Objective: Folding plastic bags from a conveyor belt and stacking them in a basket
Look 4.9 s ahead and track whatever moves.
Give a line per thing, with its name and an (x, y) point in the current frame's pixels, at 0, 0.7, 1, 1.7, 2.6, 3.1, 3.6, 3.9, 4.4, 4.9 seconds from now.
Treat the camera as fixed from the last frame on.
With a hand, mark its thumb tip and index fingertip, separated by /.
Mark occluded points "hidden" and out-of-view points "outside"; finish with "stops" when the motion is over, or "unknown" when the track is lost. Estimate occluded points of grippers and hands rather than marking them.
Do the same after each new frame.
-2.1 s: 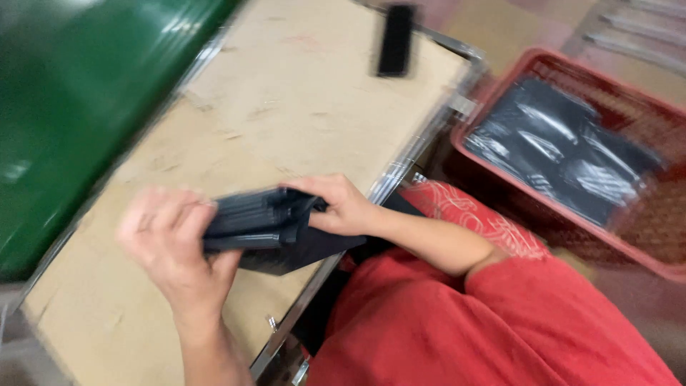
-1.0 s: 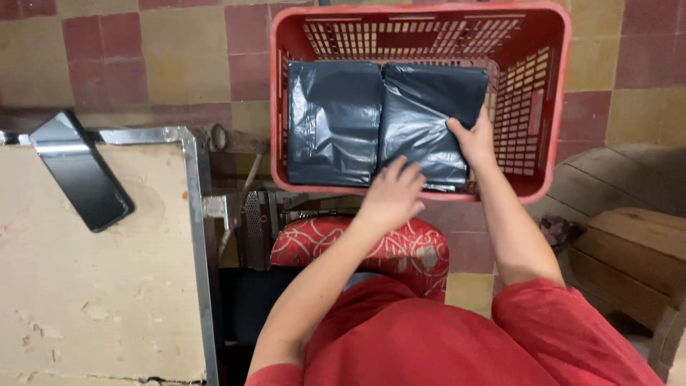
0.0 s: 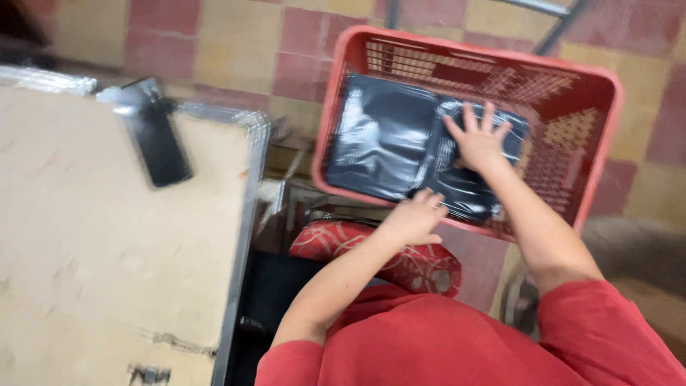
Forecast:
black plastic bag: hidden hidden hidden outside outside (37, 291) stops
left hand: (437, 241)/(443, 210) outside outside outside outside outside outside outside outside outside
right hand: (456, 168)/(445, 116) (196, 315)/(200, 305) (71, 336)/(51, 319) (15, 339)/(19, 319) outside outside outside outside (37, 380)/(38, 370) outside/(8, 346)

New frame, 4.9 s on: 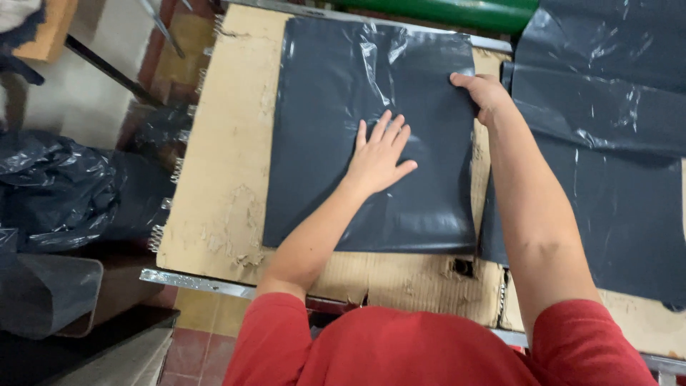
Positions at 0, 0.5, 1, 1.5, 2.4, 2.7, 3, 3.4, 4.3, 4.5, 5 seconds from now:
black plastic bag: (373, 137) (381, 173) (371, 191) (380, 189) (385, 202) (387, 208) (348, 208) stops
black plastic bag: (600, 145) (600, 145) (600, 145) (600, 145) (600, 145) (600, 145) (600, 145) (560, 164) (650, 215) (594, 324) (609, 217)
left hand: (414, 166)/(407, 130) (281, 98)/(334, 109) (283, 130)/(276, 126) (366, 146)/(358, 120) (341, 293)/(333, 282) (302, 166)/(301, 175) (303, 201)/(297, 202) (513, 287)/(534, 249) (541, 321)/(531, 308) outside (529, 77)/(566, 112)
right hand: (446, 76)/(460, 79) (447, 140)/(456, 141) (477, 227)/(454, 222) (354, 164)/(367, 130) (346, 279)/(345, 259) (425, 259)/(417, 251) (541, 247)/(544, 238) (621, 218)/outside outside outside outside

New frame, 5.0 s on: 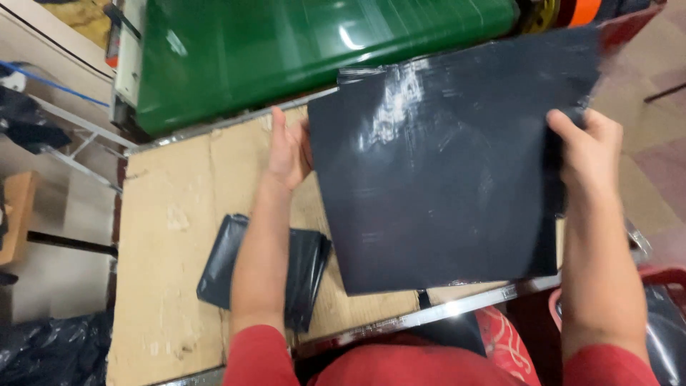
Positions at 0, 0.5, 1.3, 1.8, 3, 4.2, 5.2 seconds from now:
black plastic bag: (445, 172) (420, 160) (428, 150) (434, 186) (436, 182) (504, 206) (291, 253)
left hand: (281, 114)/(333, 121) (354, 135)/(346, 136) (406, 153)/(408, 128) (348, 183)/(349, 157) (395, 244)/(389, 242) (448, 200)/(427, 187) (237, 240)/(228, 239)
right hand: (549, 117)/(556, 123) (467, 78)/(483, 83) (471, 76)/(478, 72) (516, 180)/(508, 181) (412, 251)/(409, 217) (505, 242)/(511, 232) (304, 281)/(301, 267)

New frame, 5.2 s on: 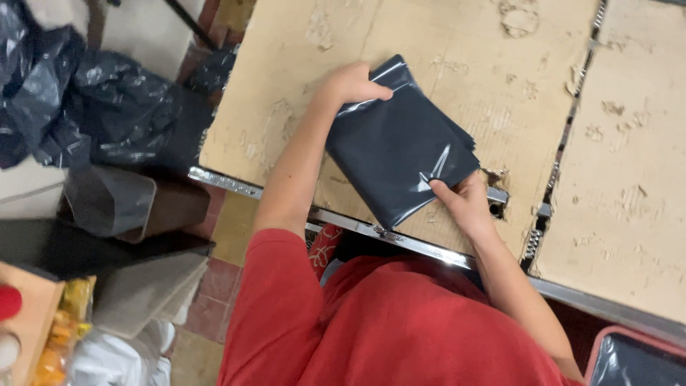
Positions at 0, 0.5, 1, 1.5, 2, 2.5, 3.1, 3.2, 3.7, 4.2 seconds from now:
black plastic bag: (399, 145) (524, 227) outside outside outside outside hidden hidden hidden hidden
black plastic bag: (401, 142) (538, 230) outside outside outside outside hidden hidden hidden hidden
left hand: (388, 96)/(370, 89) (521, 199)/(540, 178) outside outside outside outside outside (675, 362)/(685, 353) (468, 104)/(469, 73) (470, 94)/(470, 70)
right hand: (433, 180)/(436, 164) (552, 237)/(601, 194) outside outside outside outside outside outside (543, 141)/(575, 103) (532, 115)/(552, 86)

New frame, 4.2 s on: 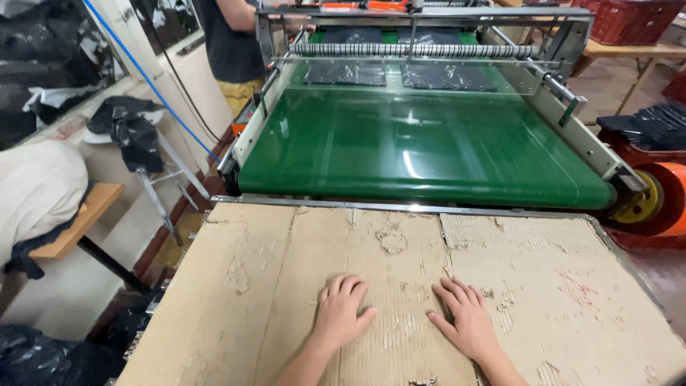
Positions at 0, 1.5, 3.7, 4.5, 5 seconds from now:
black plastic bag: (347, 66) (347, 66) (313, 288) (306, 286) (307, 296)
left hand: (373, 309)/(367, 288) (332, 209)/(338, 213) (236, 233)/(255, 220) (198, 341)/(193, 349) (199, 383)/outside
right hand: (431, 315)/(435, 287) (482, 234)/(477, 234) (378, 328)/(388, 310) (389, 329)/(391, 328) (388, 366)/(397, 345)

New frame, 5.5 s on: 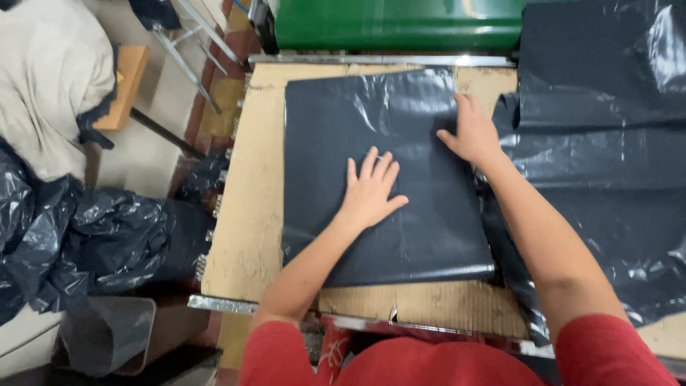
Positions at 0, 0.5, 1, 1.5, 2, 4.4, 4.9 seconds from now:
black plastic bag: (381, 177) (384, 183) (381, 224) (386, 229) (400, 271) (354, 233) (354, 233)
black plastic bag: (606, 166) (606, 166) (606, 166) (606, 166) (606, 166) (683, 289) (584, 212)
left hand: (404, 201)/(394, 166) (363, 148)/(372, 139) (277, 180)/(285, 174) (316, 283)/(320, 273) (369, 255)/(375, 269) (581, 283)/(557, 269) (511, 167)/(500, 148)
right hand: (439, 135)/(456, 98) (413, 100)/(420, 89) (447, 248)/(443, 247) (446, 277)/(437, 253) (405, 334)/(392, 322) outside outside

